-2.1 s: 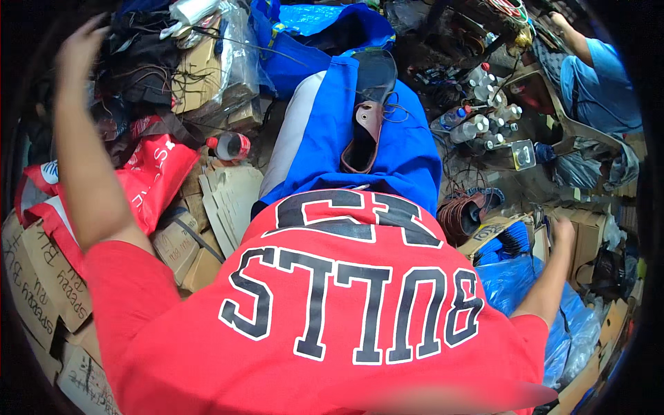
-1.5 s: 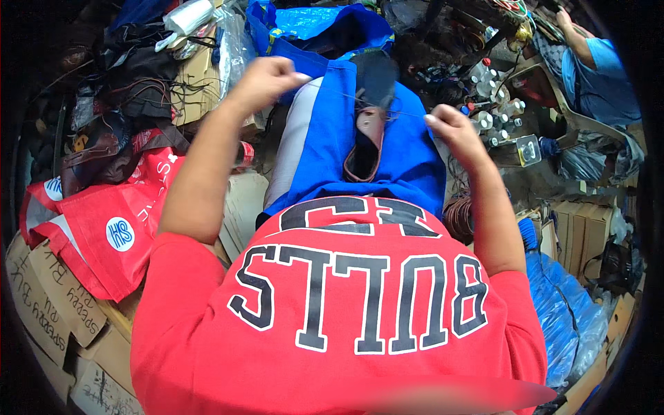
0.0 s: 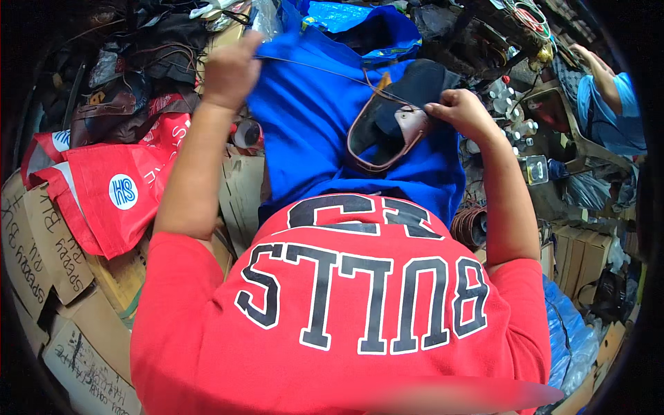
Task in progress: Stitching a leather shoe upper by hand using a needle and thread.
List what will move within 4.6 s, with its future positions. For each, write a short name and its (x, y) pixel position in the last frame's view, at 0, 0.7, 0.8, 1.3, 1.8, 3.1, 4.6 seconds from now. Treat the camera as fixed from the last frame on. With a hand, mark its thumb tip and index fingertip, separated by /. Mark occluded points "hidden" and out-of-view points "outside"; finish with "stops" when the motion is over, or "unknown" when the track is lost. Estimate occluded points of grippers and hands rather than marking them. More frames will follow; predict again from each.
black thread with needles: (342, 78) (317, 96) (320, 100) (335, 100) (430, 87) (416, 106) (425, 102)
left hand: (254, 56)/(259, 41) (273, 185)/(273, 171) (270, 188)/(271, 176) (391, 178)/(408, 124) (402, 91)/(417, 73) (402, 102)/(422, 106) (388, 85)/(407, 58)
right hand: (426, 108)/(447, 115) (429, 110)/(448, 117) (427, 110)/(445, 117) (426, 104)/(440, 112) (447, 106)/(438, 88) (426, 119)/(423, 109) (428, 107)/(425, 100)

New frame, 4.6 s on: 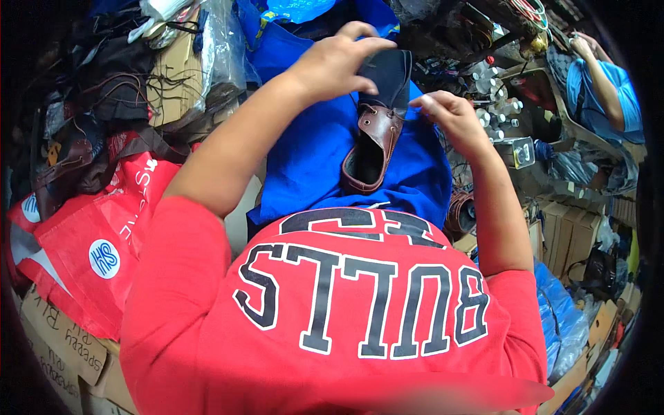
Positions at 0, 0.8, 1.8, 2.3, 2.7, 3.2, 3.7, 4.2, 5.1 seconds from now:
black thread with needles: (409, 106) (410, 112) (403, 107) (421, 120) (405, 106) (403, 103) (401, 104) (402, 103) (406, 109)
left hand: (366, 88)/(387, 56) (257, 19)/(259, 50) (407, 96)/(404, 63) (406, 91)/(411, 60) (397, 87)/(404, 74) (389, 85)/(406, 88) (396, 90)/(410, 89) (395, 100)/(414, 91) (391, 103)/(415, 88)
right hand: (414, 112)/(410, 104) (471, 95)/(466, 117) (406, 118)/(419, 115) (447, 131)/(443, 122) (421, 112)/(412, 104) (420, 106)/(412, 100) (419, 107)/(410, 101) (419, 106)/(411, 103) (422, 116)/(412, 106)

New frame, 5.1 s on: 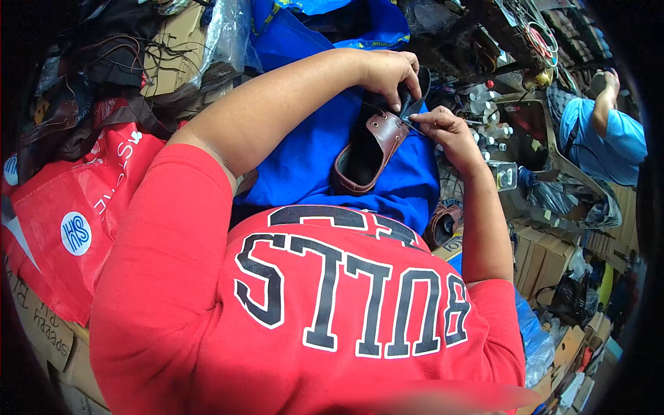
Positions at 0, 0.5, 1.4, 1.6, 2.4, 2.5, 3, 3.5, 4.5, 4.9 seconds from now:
black thread with needles: (405, 118) (391, 111) (380, 106) (383, 105) (394, 115) (394, 115) (398, 114) (396, 111) (391, 114) (387, 111)
left hand: (391, 110)/(417, 100) (345, 90)/(357, 79) (343, 96)/(353, 95) (353, 90)/(364, 90) (370, 107)/(382, 105) (370, 107)/(381, 105) (379, 110)/(389, 107) (375, 97)/(390, 100) (370, 110)/(375, 106) (359, 103)/(365, 102)
right hand: (419, 128)/(411, 116) (416, 133)/(409, 119) (410, 141)/(403, 121) (418, 140)/(407, 121) (421, 129)/(407, 116) (421, 129)/(406, 115) (421, 130)/(405, 114) (425, 129)/(405, 113) (413, 135)/(404, 116) (415, 137)/(406, 121)

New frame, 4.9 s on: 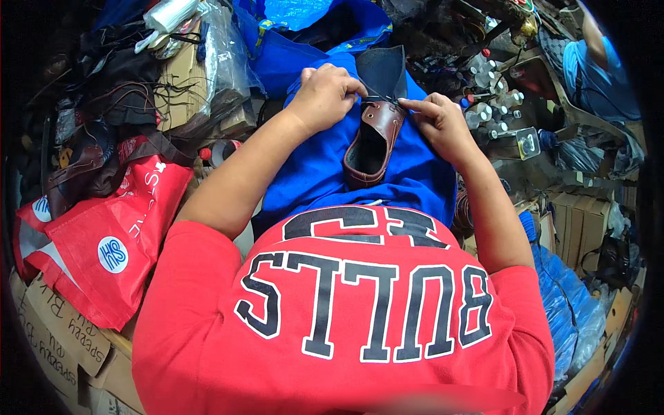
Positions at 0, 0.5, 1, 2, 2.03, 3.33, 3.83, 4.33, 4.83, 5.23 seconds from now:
left hand: (355, 98)/(360, 96) (365, 94)/(375, 90) (367, 96)/(377, 93) (369, 94)/(382, 94) (370, 93)/(382, 93) (376, 101)/(384, 96) (378, 98)/(386, 95) (369, 101)/(376, 96) (374, 106)/(379, 100) (368, 101)/(375, 93)

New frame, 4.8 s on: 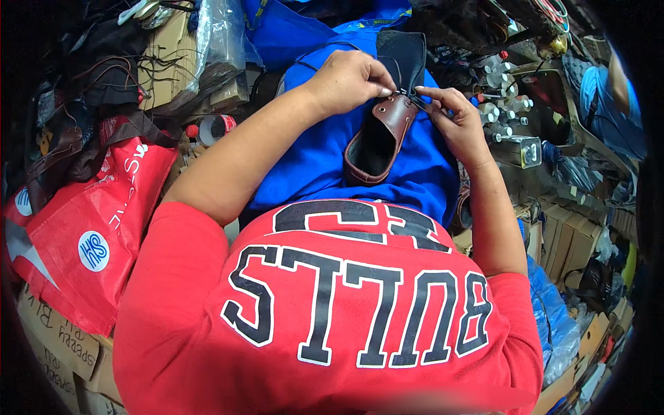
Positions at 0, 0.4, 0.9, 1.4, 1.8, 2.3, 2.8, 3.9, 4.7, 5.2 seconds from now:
brown and black leather shoe upper: (388, 112) (387, 112) (386, 111) (387, 113) (386, 111) (387, 112) (387, 110) (382, 109) (382, 106) (406, 143)
black thread with needles: (406, 94) (405, 95) (404, 93) (409, 96) (408, 92) (427, 100) (409, 92) (367, 63) (444, 111) (384, 84)
left hand: (384, 97)/(390, 91) (379, 92)/(388, 84) (376, 85)/(383, 79) (395, 93)/(396, 88) (382, 84)/(378, 78) (391, 87)/(390, 84) (388, 89)/(385, 84) outside (419, 57)/(401, 58) (263, 59)/(253, 50)
right hand: (428, 110)/(419, 90) (427, 111)/(418, 91) (423, 109)/(417, 91) (416, 104)/(414, 92) (428, 102)/(430, 101) (455, 106)/(458, 106) (430, 98)/(430, 95) (434, 95)/(427, 94) (498, 153)/(495, 153) (472, 126)/(465, 119)

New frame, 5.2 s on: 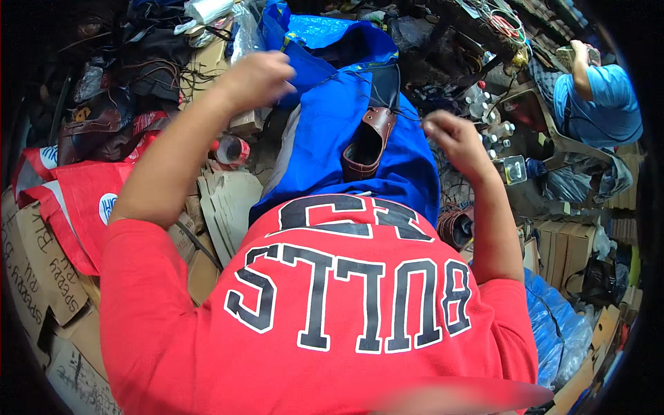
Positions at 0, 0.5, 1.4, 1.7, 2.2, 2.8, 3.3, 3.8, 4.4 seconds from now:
brown and black leather shoe upper: (373, 124) (373, 124) (373, 124) (373, 124) (399, 127) (395, 126) stops
black thread with needles: (368, 100) (400, 118) (372, 101) (378, 121) (423, 125) (413, 126) (409, 124) stops
left hand: (282, 80)/(276, 73) (141, 3)/outside (274, 33)/(262, 41) (259, 23)/(251, 22) (411, 121)/(424, 89) (405, 118)/(418, 96) (401, 117)/(410, 119) (392, 117)/(405, 121) (403, 108)/(420, 87)
right hand: (440, 126)/(435, 124) (539, 223)/(543, 214) (481, 155)/(483, 164) (495, 194)/(493, 194) (434, 133)/(434, 127) (420, 132)/(419, 126) (420, 135)/(416, 126) (421, 129)/(417, 129) (415, 121)/(414, 125)

